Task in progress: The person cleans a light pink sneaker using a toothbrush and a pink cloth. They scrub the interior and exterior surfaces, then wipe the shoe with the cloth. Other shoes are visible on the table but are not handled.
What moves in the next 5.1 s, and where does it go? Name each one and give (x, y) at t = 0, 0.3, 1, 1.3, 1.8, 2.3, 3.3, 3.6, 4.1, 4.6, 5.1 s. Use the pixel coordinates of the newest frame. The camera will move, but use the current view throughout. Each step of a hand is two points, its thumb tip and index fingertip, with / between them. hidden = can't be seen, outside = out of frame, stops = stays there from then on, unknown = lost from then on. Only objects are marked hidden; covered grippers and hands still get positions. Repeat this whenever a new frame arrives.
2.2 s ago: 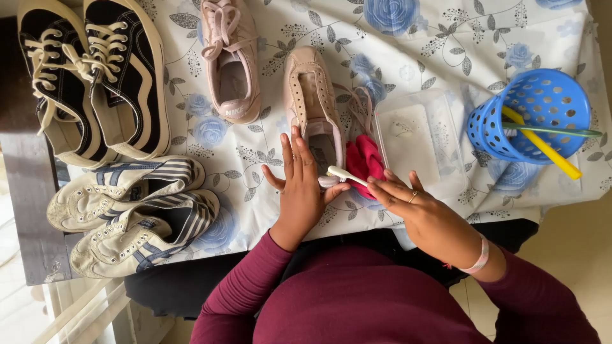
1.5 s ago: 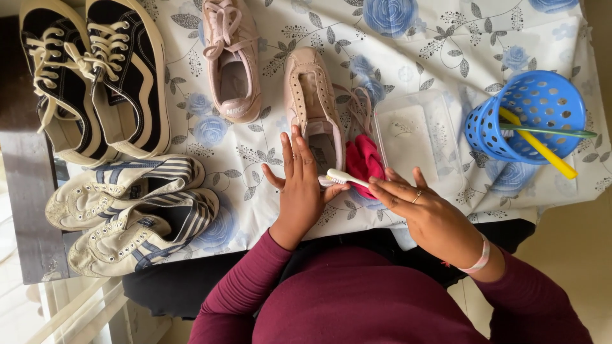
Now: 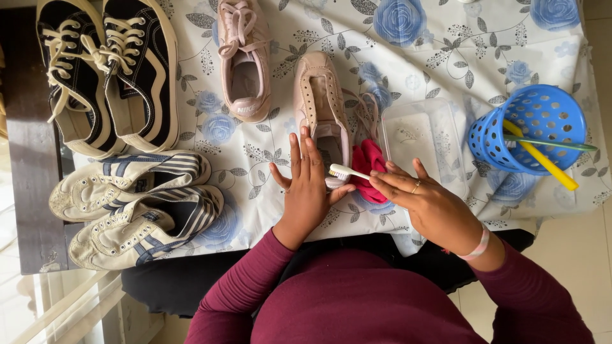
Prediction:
white and yellow toothbrush: (366, 177) (367, 175) (368, 178) (364, 179) (406, 149) (440, 145) (424, 159) (442, 154) (379, 174) (364, 171) (362, 170)
left hand: (356, 187)/(310, 140) (357, 188)/(310, 139) (356, 187)/(310, 139) (356, 187)/(310, 139) (366, 187)/(333, 141) (419, 205)/(400, 146) (419, 210)/(392, 148) (423, 209)/(384, 145) (357, 192)/(309, 136) (358, 192)/(320, 134) (360, 191)/(320, 134)
right hand: (406, 195)/(369, 179) (408, 192)/(370, 176) (408, 193)/(372, 179) (403, 193)/(366, 179) (442, 185)/(418, 155) (459, 172)/(447, 149) (449, 198)/(432, 159) (479, 187)/(455, 155) (410, 176)/(386, 169) (417, 166)/(371, 169) (417, 164)/(368, 168)

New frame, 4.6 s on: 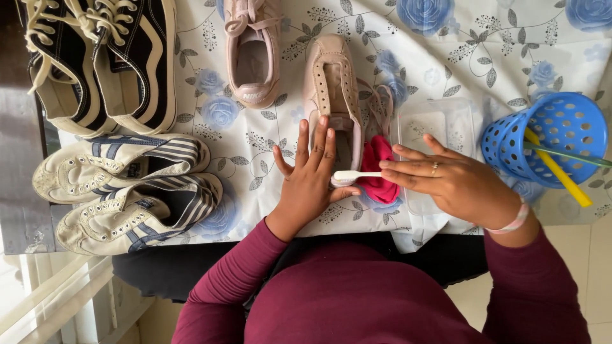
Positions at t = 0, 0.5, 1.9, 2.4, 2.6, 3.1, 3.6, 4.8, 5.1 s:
white and yellow toothbrush: (376, 174) (373, 173) (371, 173) (371, 171) (378, 171) (380, 171) (382, 172) (384, 179) (393, 186)
right hand: (432, 173)/(384, 175) (431, 171)/(381, 173) (433, 168)/(378, 171) (434, 168)/(378, 172) (449, 168)/(385, 172) (443, 176)/(387, 171) (438, 181)/(389, 172) (438, 193)/(391, 180) (446, 201)/(402, 189)

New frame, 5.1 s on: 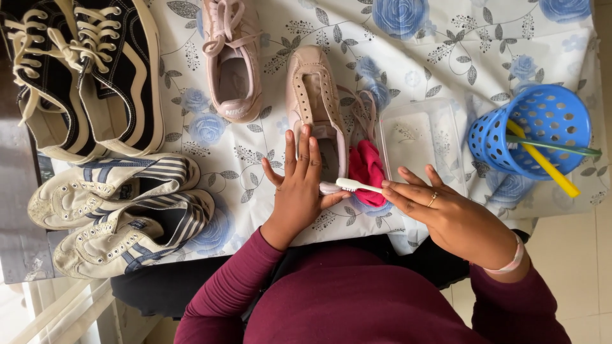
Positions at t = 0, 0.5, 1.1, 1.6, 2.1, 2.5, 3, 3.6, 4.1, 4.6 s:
white and yellow toothbrush: (377, 190) (371, 187) (354, 186) (359, 183) (363, 182) (373, 181) (374, 161) (372, 148) (432, 151) (441, 174)
left hand: (353, 194)/(312, 140) (354, 193)/(312, 140) (351, 197)/(311, 138) (352, 197)/(312, 139) (351, 197)/(311, 139) (352, 195)/(311, 139) (351, 195)/(311, 139) (352, 195)/(311, 139) (413, 205)/(410, 161) (376, 194)/(371, 175)
right hand: (430, 201)/(385, 193) (426, 197)/(378, 189) (397, 194)/(361, 186) (406, 189)/(366, 182) (403, 202)/(369, 181) (412, 208)/(378, 181) (407, 182)/(380, 158) (404, 170)/(379, 147) (461, 186)/(443, 159) (438, 192)/(439, 170)

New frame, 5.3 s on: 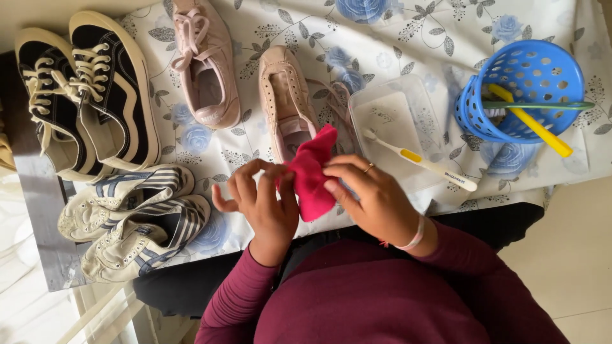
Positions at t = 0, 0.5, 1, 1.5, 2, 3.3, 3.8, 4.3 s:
bright pink cloth: (311, 174) (305, 168) (314, 159) (314, 160) (311, 167) (333, 164) (336, 164) (342, 161)
unlaced light pink sneaker: (288, 111) (285, 114) (282, 111) (290, 112) (291, 111) (305, 114) stops
left hand: (289, 169)/(285, 170) (299, 185)/(294, 160) (316, 180)/(300, 153) (316, 177)/(309, 162) (311, 177)/(307, 168) (349, 206)/(349, 188) (359, 218)/(352, 191) (364, 210)/(353, 197)
right hand: (328, 182)/(321, 173) (316, 171)/(311, 179) (325, 137)/(319, 139) (328, 136)/(324, 133) (326, 149)/(323, 150) (355, 183)/(344, 175) (346, 178)/(342, 164) (349, 170)/(345, 157)

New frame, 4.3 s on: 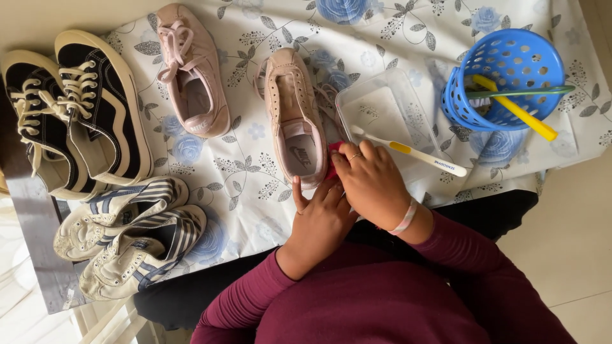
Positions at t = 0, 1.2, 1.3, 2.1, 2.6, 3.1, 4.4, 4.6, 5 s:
white and yellow toothbrush: (408, 151) (406, 140) (409, 135) (387, 142) (391, 140) (405, 130) (348, 149) (318, 148) (318, 139)
left hand: (359, 207)/(346, 195) (394, 190)/(378, 156) (394, 193)/(376, 149) (394, 196)/(365, 144) (392, 194)/(364, 145) (392, 192)/(365, 144) (308, 204)/(303, 186) (308, 201)/(286, 175) (315, 202)/(288, 172)
right hand: (341, 169)/(336, 156) (422, 150)/(414, 140) (424, 148)/(416, 134) (409, 172)/(388, 146) (411, 169)/(387, 139) (421, 159)/(401, 124) (382, 149)/(347, 141) (345, 143)/(317, 148) (349, 137)/(315, 139)

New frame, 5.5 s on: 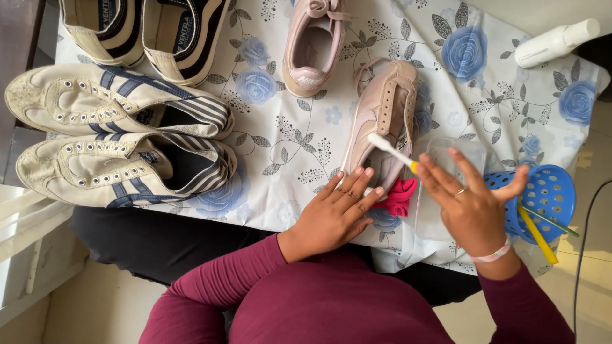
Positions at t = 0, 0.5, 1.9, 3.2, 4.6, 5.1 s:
white and yellow toothbrush: (414, 166) (416, 167) (413, 168) (405, 178) (418, 194) (407, 189)
left hand: (371, 216)/(380, 189) (370, 215)/(381, 188) (376, 225)/(389, 200) (363, 214)/(368, 144) stops
right hand: (441, 179)/(415, 166) (451, 185)/(415, 167) (453, 186)/(411, 168) (450, 186)/(406, 177) (459, 192)/(421, 194) (450, 191)/(408, 190)

